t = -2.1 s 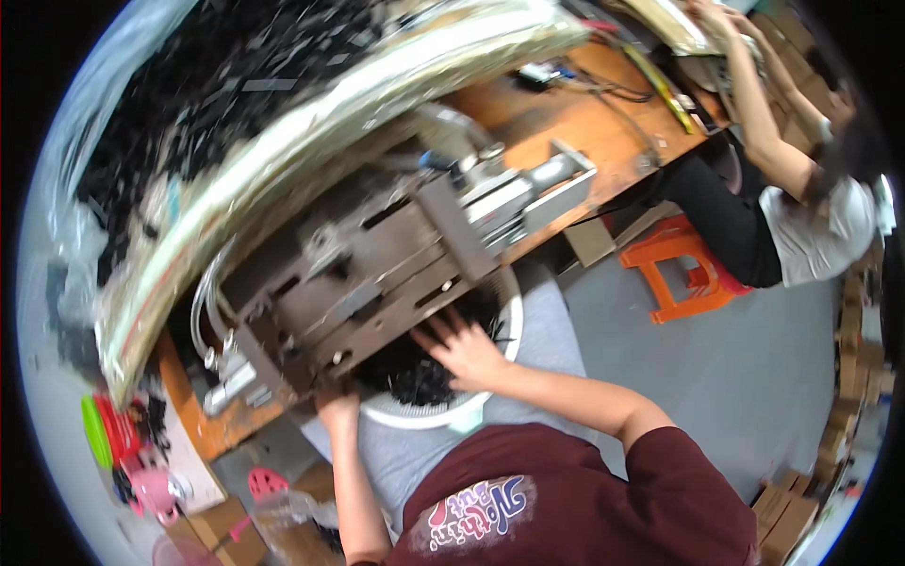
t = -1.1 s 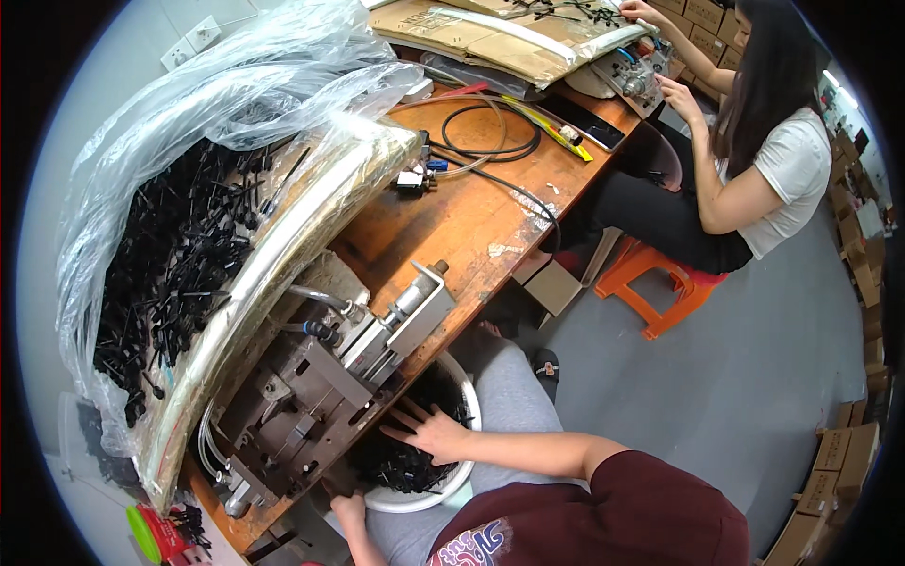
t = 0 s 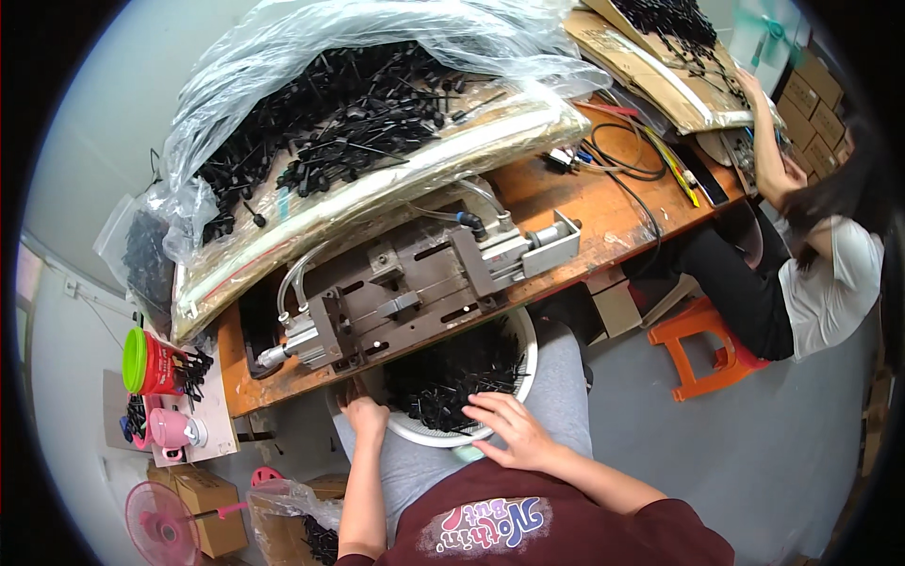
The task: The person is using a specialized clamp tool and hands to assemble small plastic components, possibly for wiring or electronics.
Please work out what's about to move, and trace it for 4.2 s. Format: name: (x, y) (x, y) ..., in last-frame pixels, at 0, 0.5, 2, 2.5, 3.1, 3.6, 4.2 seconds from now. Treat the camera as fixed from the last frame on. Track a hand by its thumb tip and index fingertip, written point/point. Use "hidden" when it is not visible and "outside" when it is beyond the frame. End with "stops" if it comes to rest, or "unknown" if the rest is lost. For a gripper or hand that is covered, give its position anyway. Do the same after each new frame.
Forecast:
bunch of black plastic stems: hidden hidden hidden hidden hidden (440, 114) (445, 65)
left hand: (383, 406)/(352, 374) (394, 410)/(364, 379) (388, 419)/(358, 399) (385, 418)/(359, 401) (394, 424)/(365, 403) (415, 439)/(391, 408) (444, 415)/(429, 371)
right hand: (479, 442)/(468, 408) (438, 300)/(428, 260) (379, 147)/(374, 121) (374, 141)/(371, 126) (400, 134)/(392, 114) (436, 115)/(425, 104) (441, 77)/(436, 60)

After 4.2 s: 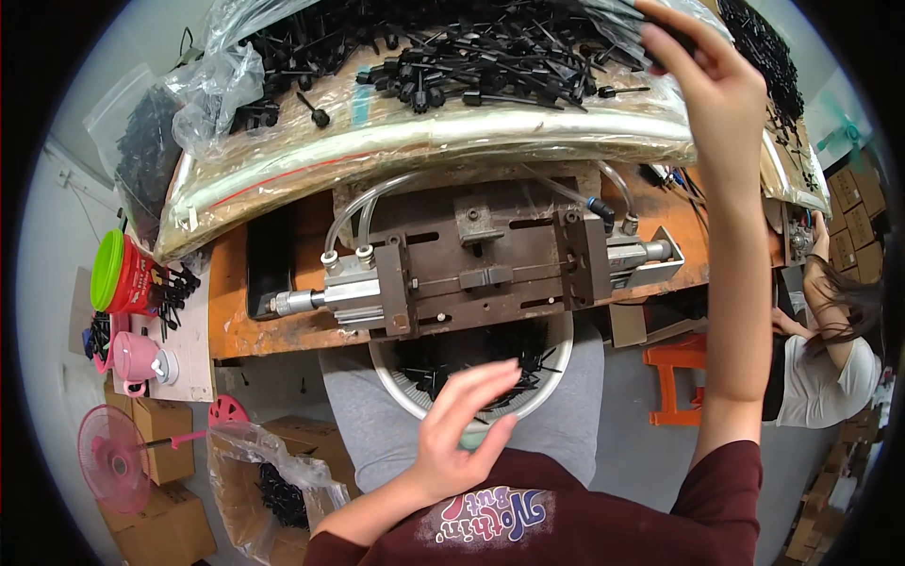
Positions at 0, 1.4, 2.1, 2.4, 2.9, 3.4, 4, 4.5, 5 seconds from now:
bunch of black plastic stems: (653, 40) (465, 392) (398, 385) (427, 373) (401, 371) (431, 381) (438, 364) (432, 355) (489, 273)
black plastic stem with cap: hidden (494, 344) (488, 268) (488, 289) hidden hidden hidden hidden hidden
black plastic stem with cap: hidden hidden hidden hidden (489, 270) (486, 291) hidden hidden hidden
left hand: (507, 418)/(509, 367) (474, 379)/(482, 392) (403, 359)/(442, 308) (443, 357)/(504, 335) (425, 357)/(458, 349) (354, 340)/(470, 328) (469, 412)/(448, 316) (456, 410)/(428, 358) (499, 357)/(496, 331)
right hand: (646, 49)/(642, 28) (514, 354)/(515, 329) (512, 346)/(505, 324) (485, 426)/(463, 402) (500, 344)/(501, 328) (489, 414)/(495, 385) (508, 353)/(502, 328) (498, 345)/(493, 322) (538, 52)/(534, 30)

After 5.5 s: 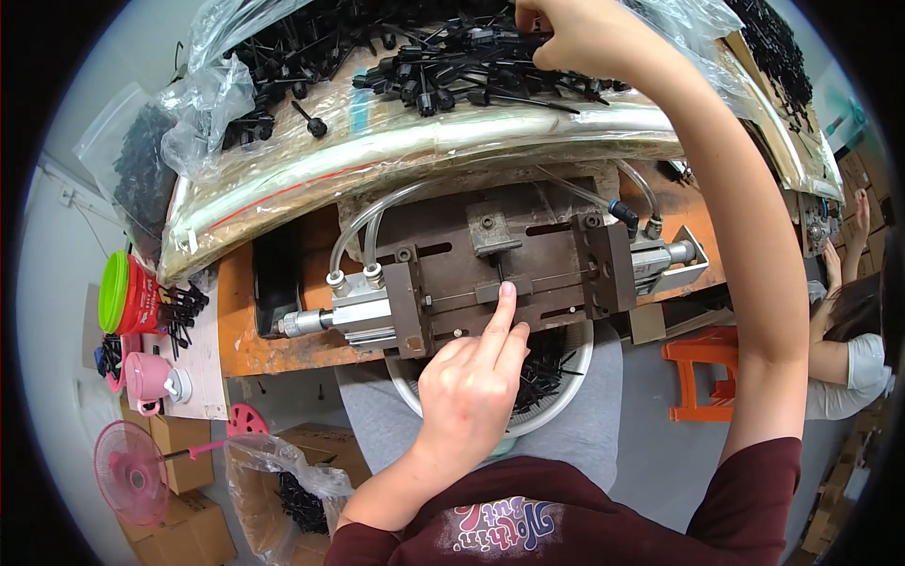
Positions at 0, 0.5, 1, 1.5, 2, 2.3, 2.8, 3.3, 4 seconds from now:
bunch of black plastic stems: (534, 28) (591, 1) (577, 13) (577, 18) (591, 20) (572, 286) (615, 336) (612, 370) (595, 356)
black plastic stem with cap: hidden hidden hidden hidden hidden hidden (514, 330) (502, 282) (506, 302)
left hand: (516, 358)/(514, 335) (513, 356)/(512, 335) outside unknown
right hand: (548, 48)/(541, 28) outside outside outside/(565, 6) (571, 5)/(563, 11) (537, 298)/(521, 289) (594, 326)/(582, 321) (579, 369)/(588, 368) (551, 357)/(565, 363)

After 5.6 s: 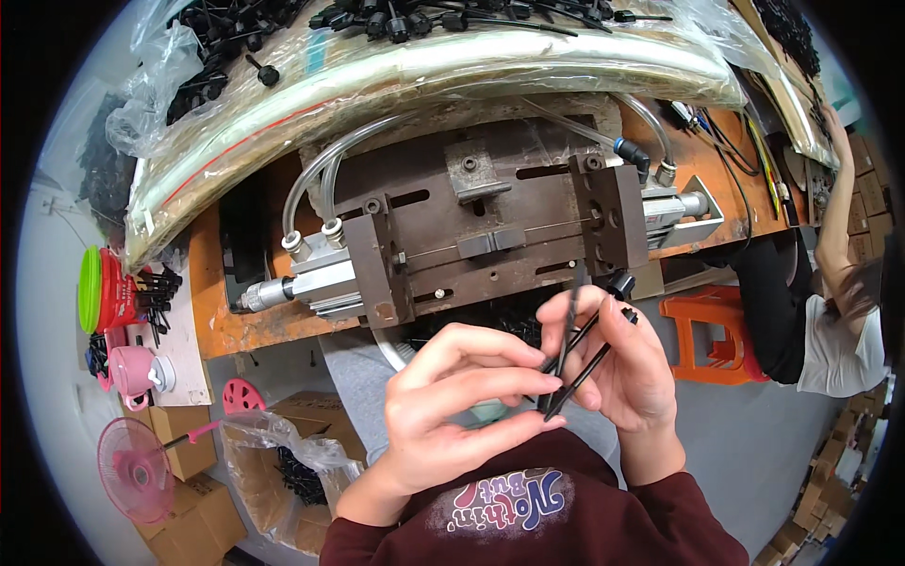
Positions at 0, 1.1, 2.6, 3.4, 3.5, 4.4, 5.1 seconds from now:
bunch of black plastic stems: (583, 347) (605, 387) hidden hidden hidden hidden hidden
black plastic stem with cap: hidden hidden (510, 263) (489, 241) (484, 268) hidden hidden
left hand: (549, 422)/(544, 382) (573, 436)/(583, 381) (518, 415)/(510, 384) (521, 433)/(522, 418) (520, 431)/(521, 416) (521, 434)/(519, 422) (530, 430)/(530, 415)
right hand: (611, 294)/(554, 314) (589, 354)/(580, 311) (530, 337)/(531, 316) (507, 320)/(513, 285) (499, 238)/(506, 189) outside outside

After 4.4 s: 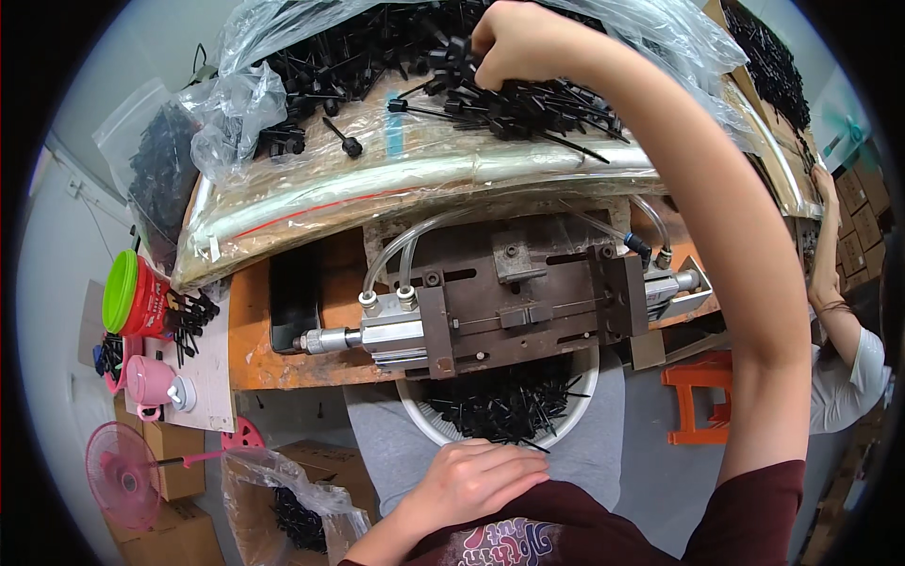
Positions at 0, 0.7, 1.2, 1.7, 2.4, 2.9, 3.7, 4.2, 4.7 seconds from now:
bunch of black plastic stems: (460, 64) (549, 31) (585, 10) (597, 327) (656, 322) (640, 355) (602, 397) (652, 373) (655, 408)
left hand: (539, 476)/(537, 466) (545, 474)/(546, 462) (550, 473)/(557, 453) (532, 433)/(531, 389) (529, 394)/(531, 372) (532, 383)/(533, 358) (570, 483)/(585, 440) (530, 390)/(531, 362) (535, 382)/(531, 353)
right hand: (486, 80)/(489, 64) (563, 60)/(565, 48) outside (580, 326)/(578, 317) (652, 310)/(642, 305) (634, 351)/(630, 336) (583, 409)/(565, 388) (638, 375)/(639, 361) (633, 393)/(646, 384)

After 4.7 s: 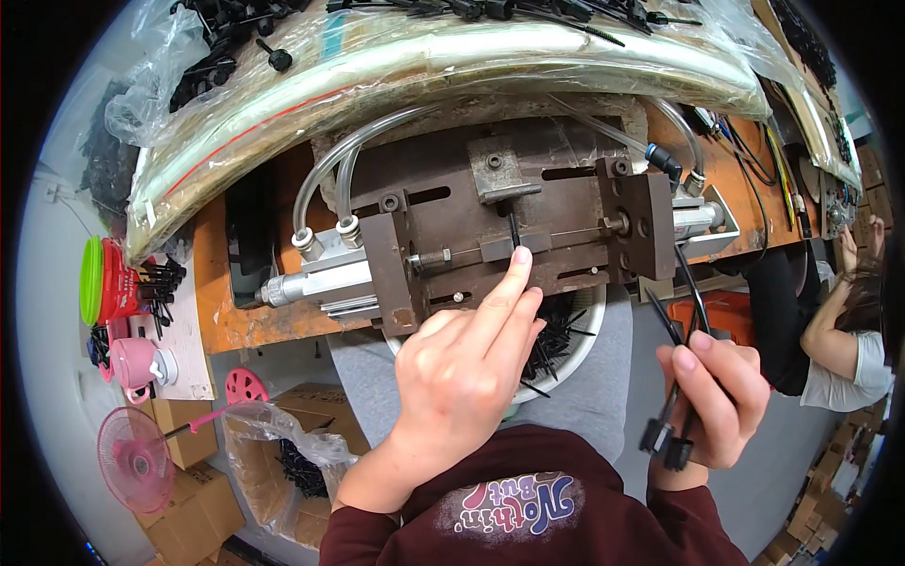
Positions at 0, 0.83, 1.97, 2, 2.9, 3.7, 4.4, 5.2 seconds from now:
bunch of black plastic stems: (679, 382) (668, 323) (727, 312) (733, 314) (710, 334) (679, 341) (607, 339) (681, 353)
black plastic stem with cap: hidden hidden hidden hidden (514, 383) (516, 428) (518, 344) (516, 244)
left hand: (529, 330)/(524, 294) (522, 328)/(522, 302) (478, 369)/(477, 362) (477, 367)/(480, 361) (504, 381)/(511, 375) (508, 430)/(526, 450) (563, 424)/(565, 393) (531, 342)/(533, 314)
right hand: (651, 354)/(673, 353) (637, 331)/(659, 317) (722, 327)/(731, 292) (733, 326)/(742, 291) (712, 360)/(723, 333) (679, 366)/(694, 342) (612, 350)/(606, 328) (668, 366)/(688, 342)

